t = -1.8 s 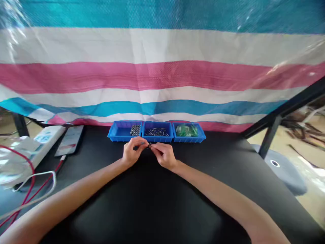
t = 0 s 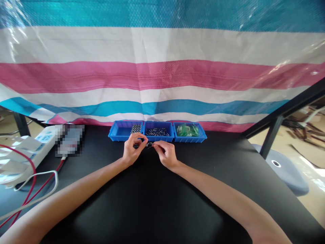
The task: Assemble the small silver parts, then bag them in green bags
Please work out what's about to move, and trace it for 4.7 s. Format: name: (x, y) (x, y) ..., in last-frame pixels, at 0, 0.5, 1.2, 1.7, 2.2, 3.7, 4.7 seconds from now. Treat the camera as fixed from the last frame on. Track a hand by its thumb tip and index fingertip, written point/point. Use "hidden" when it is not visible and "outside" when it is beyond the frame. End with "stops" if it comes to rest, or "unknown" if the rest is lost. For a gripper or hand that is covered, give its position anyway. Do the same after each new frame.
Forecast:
small silver pin: (152, 144) (152, 144) (150, 143) (150, 142) (151, 145) (155, 143) (161, 131)
left hand: (147, 141)/(143, 137) (147, 143)/(143, 138) (141, 147)/(145, 144) (141, 143)/(145, 144) (141, 146)/(145, 147) (150, 144)/(152, 143) (146, 140)/(148, 139)
right hand: (155, 144)/(152, 147) (154, 145)/(151, 147) (154, 144)/(151, 144) (155, 144)/(151, 144) (154, 148)/(153, 147) (158, 141)/(157, 147) (162, 135)/(160, 140)

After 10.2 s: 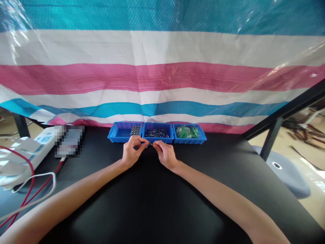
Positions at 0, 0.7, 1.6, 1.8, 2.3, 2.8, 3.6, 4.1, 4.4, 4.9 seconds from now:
left hand: (147, 143)/(141, 141) (145, 141)/(139, 138) (147, 143)/(141, 140) (147, 143)/(143, 141) (147, 143)/(145, 144) (145, 142)/(143, 146) (146, 143)/(146, 144) (146, 143)/(145, 144) (149, 147)/(148, 145) (145, 143)/(140, 139)

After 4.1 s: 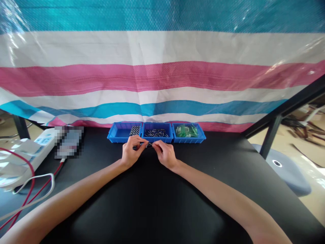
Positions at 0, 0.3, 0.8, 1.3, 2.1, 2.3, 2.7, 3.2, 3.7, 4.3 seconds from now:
left hand: (146, 143)/(144, 144) (148, 147)/(147, 145) (144, 143)/(139, 139) (144, 143)/(140, 139) stops

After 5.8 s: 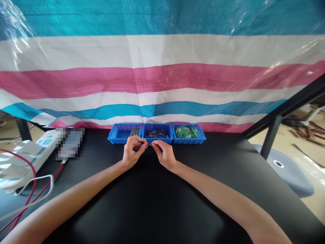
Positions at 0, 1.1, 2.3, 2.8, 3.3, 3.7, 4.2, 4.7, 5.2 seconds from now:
small dark metal tool: (141, 143) (141, 143) (141, 143) (141, 143) (142, 143) (140, 144) (138, 148) stops
left hand: (146, 145)/(140, 140) (146, 145)/(140, 140) (146, 145)/(143, 141) (146, 145)/(142, 141) (146, 146)/(142, 141) (145, 146)/(144, 142) (145, 147)/(145, 147) (141, 150)/(145, 150) (138, 150)/(143, 152)

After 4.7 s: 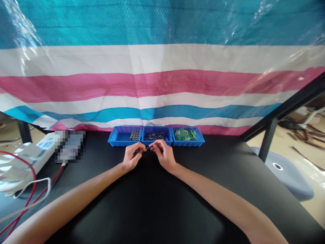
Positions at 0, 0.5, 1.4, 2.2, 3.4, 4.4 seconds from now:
small dark metal tool: (138, 151) (138, 150) (139, 148) (143, 147) (139, 145) (138, 146)
small silver pin: (151, 146) (153, 145) (148, 147) (152, 146) (155, 138) (150, 149)
left hand: (141, 152)/(144, 152) (138, 152)/(143, 154) (138, 149)/(143, 148) (149, 147)/(149, 145) (144, 145)/(145, 144) (142, 144)/(143, 143)
right hand: (154, 145)/(153, 145) (154, 146)/(153, 147) (153, 146)/(149, 146) (156, 145)/(152, 145) (156, 143)/(155, 150) (152, 151)/(148, 150)

